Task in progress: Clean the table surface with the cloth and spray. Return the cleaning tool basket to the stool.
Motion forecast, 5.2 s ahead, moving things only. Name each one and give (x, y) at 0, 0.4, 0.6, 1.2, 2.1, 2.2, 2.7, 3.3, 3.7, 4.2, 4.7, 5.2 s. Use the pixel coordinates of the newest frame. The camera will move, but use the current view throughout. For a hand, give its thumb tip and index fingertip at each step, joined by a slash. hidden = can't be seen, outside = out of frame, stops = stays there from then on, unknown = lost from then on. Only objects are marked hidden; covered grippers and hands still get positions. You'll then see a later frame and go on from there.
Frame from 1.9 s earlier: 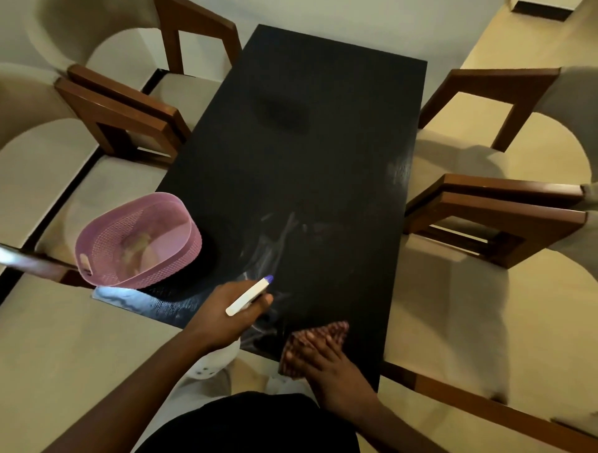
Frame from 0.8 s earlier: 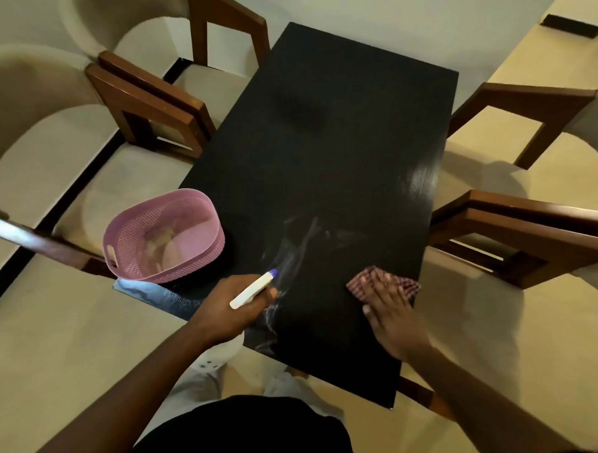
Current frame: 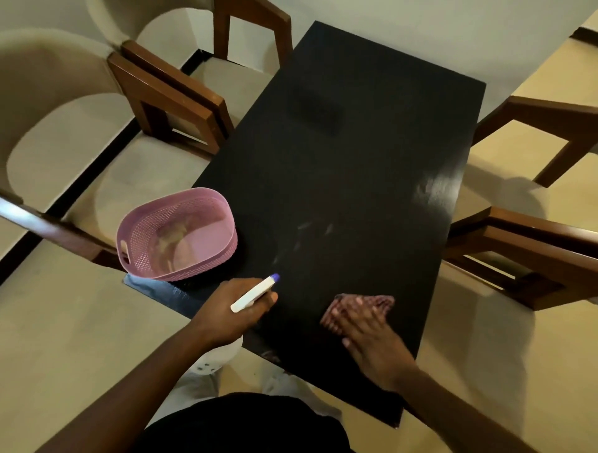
red checkered cloth: (355, 310) (346, 218) (273, 259) (356, 264) (343, 379) (356, 390) (239, 358) (194, 203) (207, 227) (191, 237) (198, 237) (198, 237)
white spray bottle with blue nozzle: (231, 329) (208, 342) (202, 345) (203, 351) (140, 349) (135, 348) (96, 323) (126, 231) (158, 244) (152, 250) (140, 259) (140, 259)
left hand: (275, 293)/(271, 305) (255, 301)/(254, 314) (247, 303)/(241, 321) (247, 302)/(244, 321) (180, 295)/(181, 312) (176, 296)/(176, 314) (123, 263)/(129, 282) (139, 206)/(126, 190) (169, 234)/(141, 202) (153, 257)/(123, 212) (113, 382)/(84, 351) outside
right hand: (349, 337)/(340, 308) (322, 230)/(328, 210) (258, 289)/(256, 263) (343, 288)/(341, 261) (344, 419)/(313, 389) (359, 428)/(329, 392) (222, 386)/(217, 342) (164, 216)/(167, 194) (193, 244)/(191, 230) (167, 260)/(164, 237) (152, 381)/(147, 349) outside

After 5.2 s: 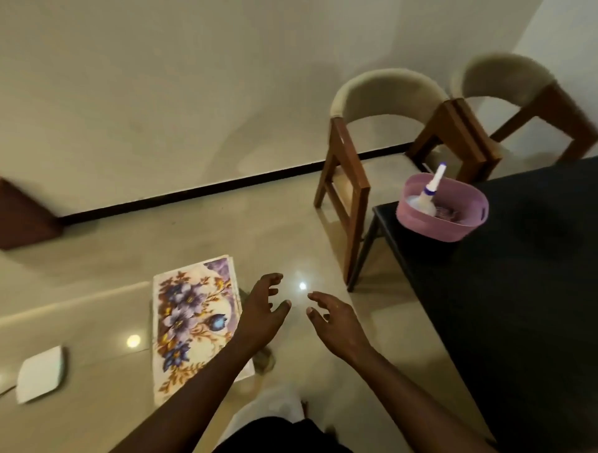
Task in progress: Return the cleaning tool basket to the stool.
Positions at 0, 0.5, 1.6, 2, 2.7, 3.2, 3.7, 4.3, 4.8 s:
purple floral placemat: (196, 322) (196, 322) (188, 319) (187, 298) (349, 269) (536, 298) (581, 307) (563, 316) (561, 322)
left hand: (289, 303)/(282, 277) (192, 327)/(186, 307) (154, 359)/(156, 359) (149, 336)/(152, 328) (275, 294)/(289, 287) (430, 283)/(442, 288) (492, 277)/(500, 283) (493, 297)/(493, 288) (477, 303)/(467, 291)
right hand: (308, 308)/(309, 293) (224, 324)/(227, 315) (222, 329)/(231, 330) (228, 320)/(230, 320) (396, 334)/(395, 322) (569, 385)/(571, 380) (585, 389)/(584, 386) (556, 397)/(564, 404) (528, 405)/(546, 412)

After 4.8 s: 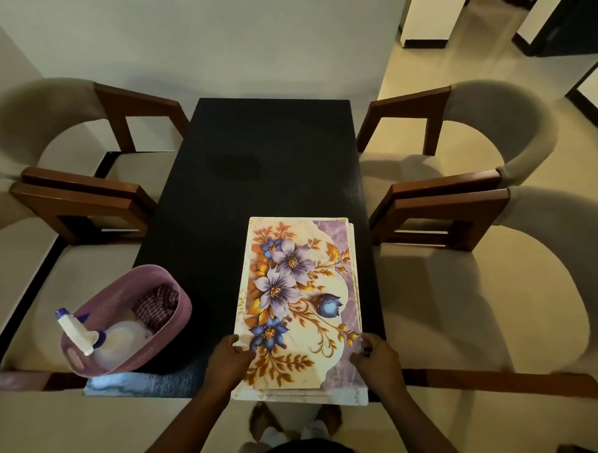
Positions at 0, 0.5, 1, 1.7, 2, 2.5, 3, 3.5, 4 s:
purple floral placemat: (298, 301) (297, 301) (278, 228) (229, 157) (231, 161) (232, 160) (223, 150) stops
left hand: (258, 350)/(244, 342) (258, 351)/(240, 340) (212, 274)/(217, 265) (169, 170)/(168, 166) (174, 171)/(174, 168) (175, 168)/(174, 166) (162, 179)/(162, 173) (59, 286)/(62, 282) (65, 363)/(66, 358)
right hand: (349, 354)/(357, 339) (353, 342)/(354, 330) (329, 264)/(330, 257) (250, 167)/(253, 167) (250, 169)/(255, 168) (250, 167)/(257, 167) (244, 187)/(249, 182) (209, 253)/(208, 249) (172, 284)/(164, 282)

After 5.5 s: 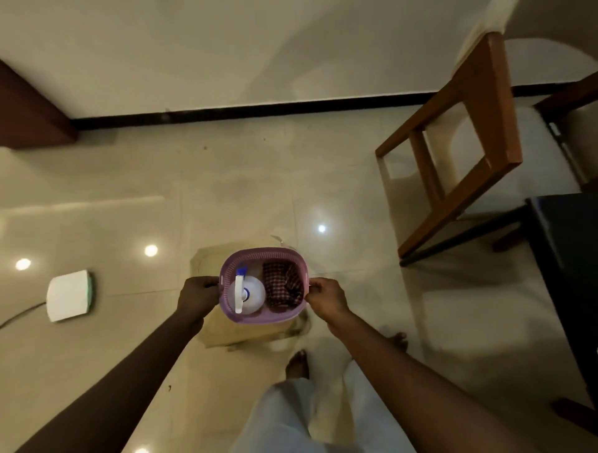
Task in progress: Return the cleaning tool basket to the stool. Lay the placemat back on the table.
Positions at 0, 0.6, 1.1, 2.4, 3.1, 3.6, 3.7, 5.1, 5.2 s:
pink plastic basket: (263, 286) (251, 295) (287, 296) hidden hidden hidden hidden hidden hidden
left hand: (228, 296)/(233, 288) (222, 298)/(209, 289) (404, 261)/(406, 246) outside outside outside outside outside outside
right hand: (303, 296)/(299, 288) (289, 303)/(286, 290) (449, 286)/(449, 268) outside outside outside outside outside outside

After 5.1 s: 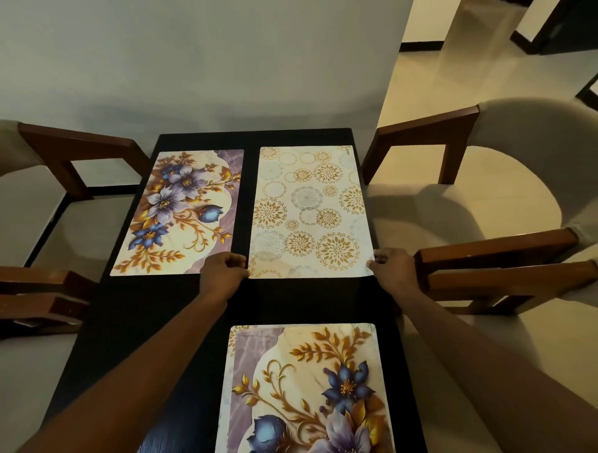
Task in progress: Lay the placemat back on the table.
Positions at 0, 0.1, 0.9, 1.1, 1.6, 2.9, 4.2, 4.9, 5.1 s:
purple floral placemat: (308, 403) (308, 403) (308, 403) (308, 403) (318, 415) (156, 409) (138, 427) (115, 452) (115, 452)
left hand: (248, 272)/(245, 260) (251, 286)/(246, 270) outside outside outside outside outside outside outside
right hand: (371, 262)/(377, 252) (372, 264)/(379, 252) outside outside outside outside outside outside outside

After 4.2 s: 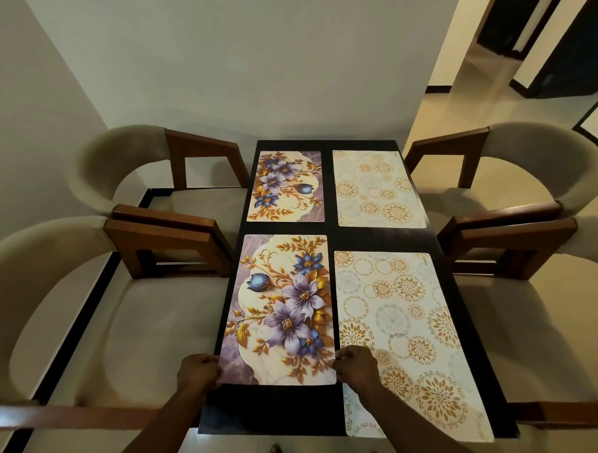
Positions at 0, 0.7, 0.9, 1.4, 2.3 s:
white placemat with gold circles: (402, 334) (402, 334) (402, 334) (435, 339) (475, 321)
left hand: (217, 374)/(222, 364) (242, 366)/(242, 358) (284, 373)/(282, 364) (349, 401)/(340, 389) (359, 371)/(361, 362)
right hand: (333, 368)/(337, 364) (367, 370)/(370, 370) (401, 375)/(406, 373) (456, 405)/(471, 390) (483, 369)/(479, 359)

